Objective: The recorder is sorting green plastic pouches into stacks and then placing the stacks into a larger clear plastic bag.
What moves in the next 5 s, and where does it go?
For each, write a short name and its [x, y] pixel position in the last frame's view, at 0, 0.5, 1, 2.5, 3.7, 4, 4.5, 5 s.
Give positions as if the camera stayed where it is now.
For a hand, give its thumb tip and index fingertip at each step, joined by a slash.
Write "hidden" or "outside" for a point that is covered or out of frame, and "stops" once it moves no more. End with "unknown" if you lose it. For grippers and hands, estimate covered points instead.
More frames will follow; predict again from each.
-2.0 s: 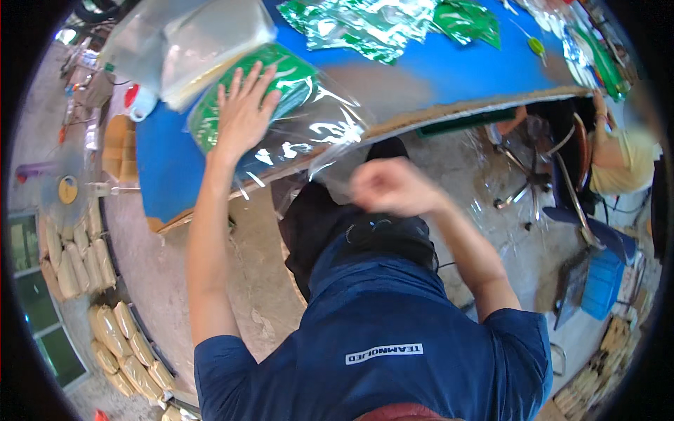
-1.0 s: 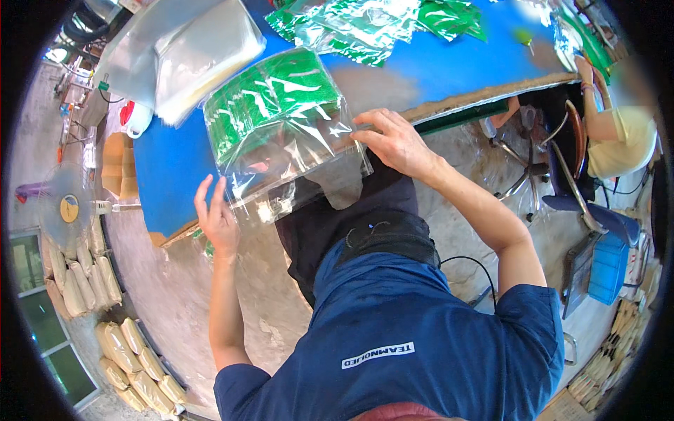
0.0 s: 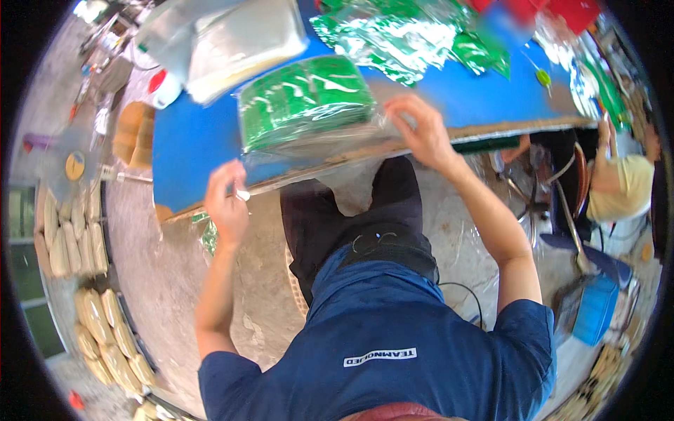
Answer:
clear bag filled with green pouches: [305, 103] [302, 96] [289, 98] [320, 167] [217, 236] stops
loose pile of green pouches: [384, 44] [384, 44] [384, 44] [384, 44] [382, 54] [347, 73] [352, 79] [352, 79]
small bunch of green pouches: [481, 53] [481, 53] [481, 53] [481, 53] [481, 53] [481, 53] [482, 56] [462, 51]
left hand: [239, 168]/[238, 164] [176, 96]/[183, 94] [167, 86]/[179, 84] [274, 174]/[228, 180] [226, 247]/[252, 239] [269, 233]/[309, 227] [297, 218]/[331, 213] [308, 213]/[340, 210]
right hand: [391, 113]/[391, 106] [371, 10]/[367, 14] outside/[349, 9] [338, 123]/[369, 90] [391, 49]/[408, 13] [343, 73]/[374, 45] [470, 39]/[495, 33] [459, 43]/[484, 55]

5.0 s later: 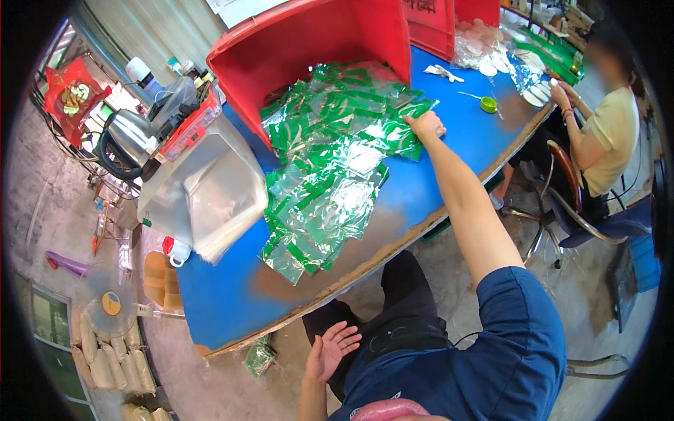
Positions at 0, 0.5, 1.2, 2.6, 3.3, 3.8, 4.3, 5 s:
stack of green pouches: hidden hidden hidden [383, 268] [336, 289] [313, 299] [320, 289] [309, 298]
small bunch of green pouches: [406, 128] [434, 131] hidden hidden hidden hidden hidden hidden
left hand: [315, 335]/[345, 324] [321, 337]/[350, 328] [325, 342]/[351, 327] [386, 282]/[384, 269] [335, 301]/[336, 289] [323, 315]/[319, 304] [328, 309]/[325, 293] [317, 318]/[313, 306]
right hand: [403, 120]/[430, 117] [431, 117]/[443, 109] [324, 152]/[326, 123] [398, 216]/[397, 201] [358, 272]/[340, 253] [343, 230]/[343, 212] [337, 280]/[333, 279] [313, 240]/[317, 225]

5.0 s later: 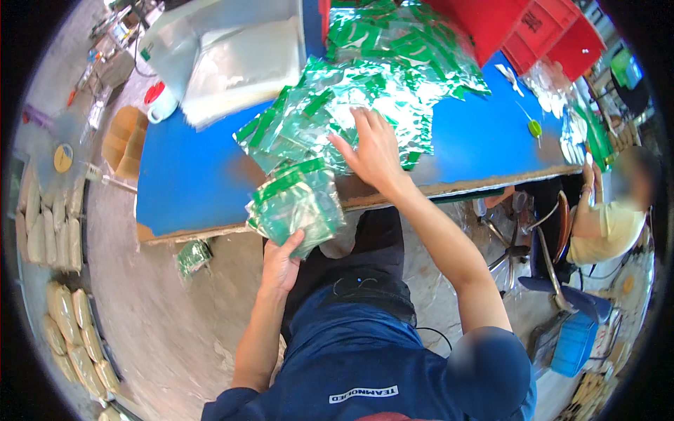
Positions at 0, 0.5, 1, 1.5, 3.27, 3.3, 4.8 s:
stack of green pouches: [297, 206] [294, 215] [281, 229] [271, 231] [280, 222] [279, 222] [258, 223]
green and clear pouch: hidden [367, 111] [339, 184] [350, 182] hidden hidden hidden
left hand: [299, 233]/[296, 217] [292, 235]/[291, 218] [286, 251]/[287, 224] [277, 249]/[287, 222] [281, 255]/[276, 233] [279, 256]/[275, 233] [259, 250]/[255, 229]
right hand: [339, 143]/[349, 130] [358, 166]/[345, 148] [352, 210]/[353, 186] [346, 207]/[344, 197] [324, 169]/[327, 159] [334, 144]/[343, 127] [278, 151]/[286, 134]

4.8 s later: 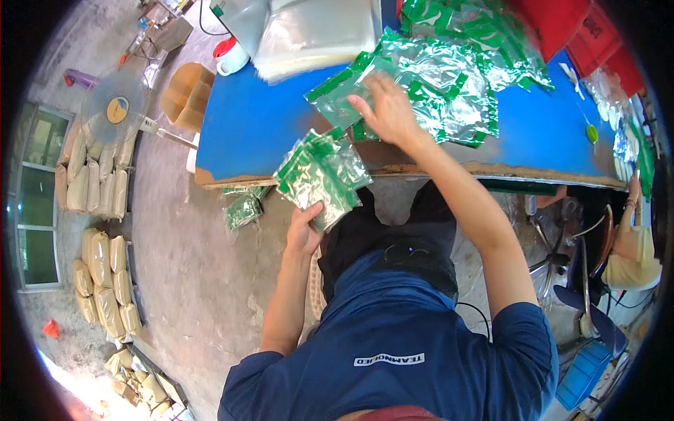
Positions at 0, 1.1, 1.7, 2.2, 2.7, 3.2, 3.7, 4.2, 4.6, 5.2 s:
stack of green pouches: [321, 179] [307, 200] [312, 183] [302, 184] [332, 186] [322, 188] [320, 188] [318, 182] [297, 200] [322, 181]
green and clear pouch: hidden hidden [368, 78] [368, 78] [368, 78] [368, 78] [368, 78] [369, 75] [336, 144] hidden
left hand: [318, 205]/[316, 185] [289, 224]/[311, 204] [307, 208]/[314, 191] [296, 209]/[304, 191] [322, 212]/[331, 194] [312, 215]/[319, 195] [306, 219]/[318, 197] [312, 209]/[318, 193] [291, 227]/[305, 205] [310, 207]/[320, 191]
right hand: [351, 110]/[359, 96] [345, 220]/[333, 201] [359, 166]/[357, 138] [347, 193]/[336, 165] [369, 180]/[370, 150] [367, 145]/[382, 133] [367, 152]/[373, 131] [348, 125]/[354, 101] [353, 167]/[355, 149] [411, 108]/[414, 102]

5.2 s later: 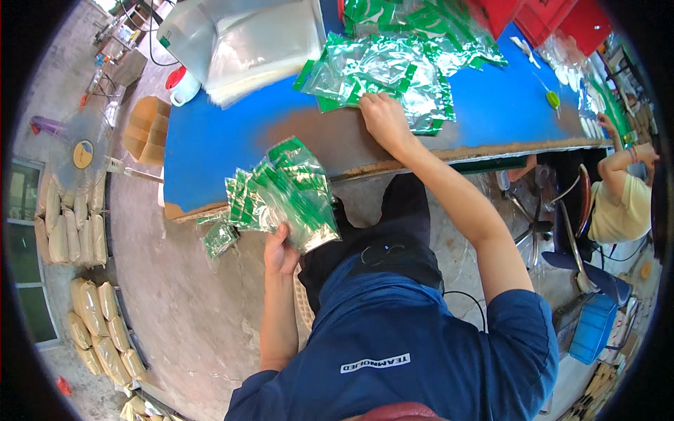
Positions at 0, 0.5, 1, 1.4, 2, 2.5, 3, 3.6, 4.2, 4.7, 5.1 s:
stack of green pouches: [286, 196] [290, 191] [276, 207] [296, 193] [288, 152] [297, 128] [286, 128] [305, 112] [311, 134] [291, 148] [311, 160]
green and clear pouch: hidden [338, 98] [330, 128] hidden hidden hidden hidden hidden hidden hidden hidden
left hand: [278, 223]/[286, 206] [280, 214]/[292, 197] [272, 231]/[279, 215] [293, 216]/[296, 202] [276, 183]/[288, 164] [301, 155]/[282, 126] [302, 161]/[257, 109] [298, 153]/[258, 130] [319, 168]/[272, 114] [317, 167]/[289, 128] [256, 160]/[254, 136]
right hand: [362, 108]/[365, 102] [333, 179]/[329, 183] [325, 158]/[326, 132] [354, 85]/[363, 84] [332, 170]/[319, 150] [315, 159]/[325, 104] [306, 160]/[309, 100] [296, 147]/[312, 104] [321, 151]/[325, 110] [301, 164]/[273, 90] [299, 164]/[303, 128]

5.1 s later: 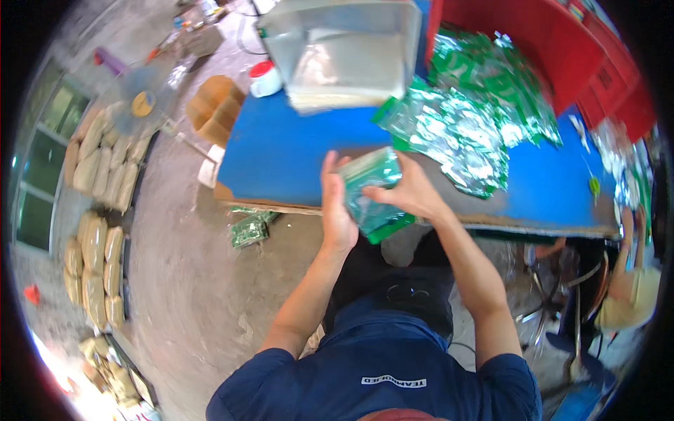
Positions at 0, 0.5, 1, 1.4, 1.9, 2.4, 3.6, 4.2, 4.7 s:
stack of green pouches: [376, 194] [403, 192] [422, 182] [414, 194] [408, 188] [409, 193] [383, 194] [384, 197] [359, 202]
clear plastic bag: hidden hidden hidden [346, 76] [351, 73] [372, 104] [400, 211] [396, 222] [381, 223]
left hand: [328, 177]/[329, 154] [387, 210]/[390, 184] [488, 242]/[501, 228] [342, 89]/[330, 88] [327, 60]/[319, 69] [380, 76]/[365, 77] [454, 142]/[473, 130] [341, 170]/[305, 145] [303, 184]/[334, 183]
right hand: [366, 194]/[375, 162] [414, 179]/[407, 171] [443, 172]/[416, 168] [437, 180]/[421, 177] [429, 173]/[415, 172] [406, 182]/[414, 163] [373, 165]/[389, 149] [381, 178]/[373, 174] [379, 157]/[354, 175]

